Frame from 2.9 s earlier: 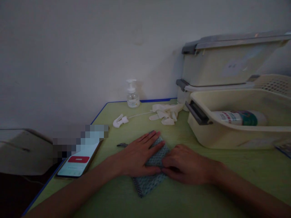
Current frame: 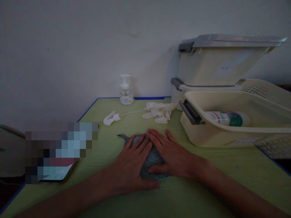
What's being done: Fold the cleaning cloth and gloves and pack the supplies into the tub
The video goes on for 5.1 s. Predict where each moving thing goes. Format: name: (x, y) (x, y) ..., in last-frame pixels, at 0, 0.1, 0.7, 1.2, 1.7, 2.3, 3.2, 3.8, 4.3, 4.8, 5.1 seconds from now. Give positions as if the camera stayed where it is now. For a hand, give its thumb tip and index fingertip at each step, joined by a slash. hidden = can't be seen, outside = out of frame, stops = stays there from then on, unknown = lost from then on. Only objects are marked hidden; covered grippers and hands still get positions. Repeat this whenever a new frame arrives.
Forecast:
blue-grey cleaning cloth with checkered trim: (145, 158) (147, 158) (149, 153) (155, 150) (154, 150) (154, 149) (155, 150) stops
left hand: (159, 186)/(155, 141) (157, 179)/(155, 141) (143, 146)/(149, 143) (145, 155)/(149, 150) (136, 177)/(140, 175) (137, 185)/(144, 179) (138, 186)/(146, 174) (142, 163)/(150, 170) (148, 164)/(144, 162) (147, 162)/(152, 160) (147, 162)/(152, 158)
right hand: (148, 172)/(147, 134) (149, 171)/(147, 132) (160, 149)/(160, 154) (155, 168)/(155, 161) (156, 169)/(154, 167) (160, 169)/(155, 168) (158, 158)/(157, 160) (156, 156)/(157, 159) (158, 155)/(156, 157) (162, 150)/(158, 149) (162, 146)/(160, 145)

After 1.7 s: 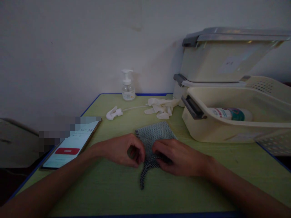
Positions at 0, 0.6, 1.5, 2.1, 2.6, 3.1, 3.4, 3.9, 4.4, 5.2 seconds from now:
left hand: (139, 168)/(142, 166) (139, 175)/(145, 169) (140, 176)/(148, 166) (144, 155)/(151, 162) (149, 157)/(145, 154) (149, 155)/(154, 153) (149, 155)/(153, 151) (149, 154)/(152, 148) (147, 153)/(143, 153) (145, 154)/(143, 155)
right hand: (157, 161)/(155, 159) (161, 161)/(156, 160) (160, 151)/(158, 153) (158, 149)/(158, 151) (160, 148)/(158, 149) (163, 144)/(160, 143) (164, 140)/(161, 139) (161, 139)/(160, 134) (154, 152)/(154, 154) (151, 160)/(153, 156)

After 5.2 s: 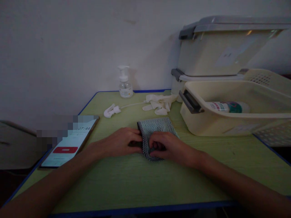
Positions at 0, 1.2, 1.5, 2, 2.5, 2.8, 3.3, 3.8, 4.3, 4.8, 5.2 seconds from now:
blue-grey cleaning cloth with checkered trim: (157, 137) (157, 139) (155, 140) (153, 138) (153, 135) (152, 131) (162, 143) (155, 145) (156, 143) (154, 146) (153, 148)
left hand: (144, 150)/(142, 151) (152, 146)/(154, 130) (153, 155)/(154, 129) (147, 149)/(152, 127) (155, 160)/(151, 150) (149, 144)/(150, 143) (139, 124)/(141, 123) (145, 130)/(143, 127) (145, 143)/(144, 127) (137, 136)/(138, 137) (132, 136)/(139, 144)
right hand: (150, 155)/(152, 151) (155, 157)/(155, 152) (162, 158)/(161, 148) (172, 151)/(160, 149) (174, 140)/(165, 144) (172, 134)/(163, 134) (180, 118)/(187, 110) (164, 139)/(161, 118) (165, 139)/(163, 123) (169, 139)/(169, 142) (167, 143)/(166, 150)

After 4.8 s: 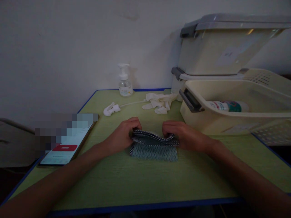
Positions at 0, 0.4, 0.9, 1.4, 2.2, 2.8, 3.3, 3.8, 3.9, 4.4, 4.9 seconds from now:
left hand: (136, 134)/(137, 135) (132, 135)/(138, 142) (136, 144)/(145, 147) (142, 137)/(139, 148) (141, 137)/(140, 147) (140, 139)/(139, 149) (142, 139)/(142, 147) (145, 145)/(146, 141) (145, 145)/(147, 142) (146, 146)/(146, 141) (152, 140)/(154, 133)
right hand: (169, 138)/(169, 140) (167, 142)/(165, 148) (166, 141)/(165, 147) (167, 141)/(165, 148) (176, 152)/(172, 157) (181, 154)/(182, 160) (165, 152)/(175, 156) (154, 148)/(159, 145) (155, 149)/(159, 145) (158, 150)/(164, 142) (162, 128)/(161, 127)

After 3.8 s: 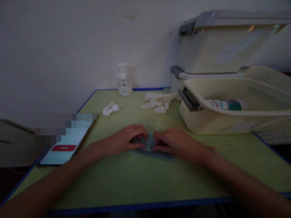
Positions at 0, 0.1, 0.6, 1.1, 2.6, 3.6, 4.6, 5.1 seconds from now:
left hand: (144, 144)/(145, 141) (144, 144)/(146, 141) (144, 145)/(145, 141) (150, 139)/(153, 133) (151, 146)/(152, 129) (143, 133)/(145, 124) (148, 145)/(150, 130) (142, 147)/(141, 135)
right hand: (153, 148)/(158, 144) (153, 148)/(158, 144) (156, 149)/(163, 142) (161, 127)/(160, 127) (149, 164)/(147, 131) (153, 144)/(151, 127) (149, 149)/(147, 130) (158, 146)/(152, 131)

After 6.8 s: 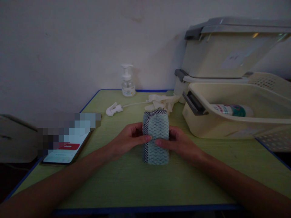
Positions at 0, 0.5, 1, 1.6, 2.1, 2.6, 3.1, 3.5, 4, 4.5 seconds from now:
blue-grey cleaning cloth with checkered trim: (156, 136) (156, 137) (153, 135) (152, 142) (151, 142) (150, 135) (155, 126) stops
left hand: (154, 137)/(154, 132) (153, 137)/(152, 131) (149, 133)/(149, 125) (149, 135)/(148, 134) (150, 136)/(145, 142) (143, 128)/(149, 132) (152, 132)/(150, 120) (150, 129)/(143, 111) (148, 127)/(147, 116) (149, 128)/(145, 116)
right hand: (154, 142)/(151, 135) (155, 137)/(152, 133) (158, 135)/(153, 133) (161, 137)/(156, 133) (162, 138)/(158, 140) (154, 144)/(155, 133) (157, 138)/(160, 128) (157, 138)/(162, 113) (155, 140)/(159, 118) (155, 139)/(159, 117)

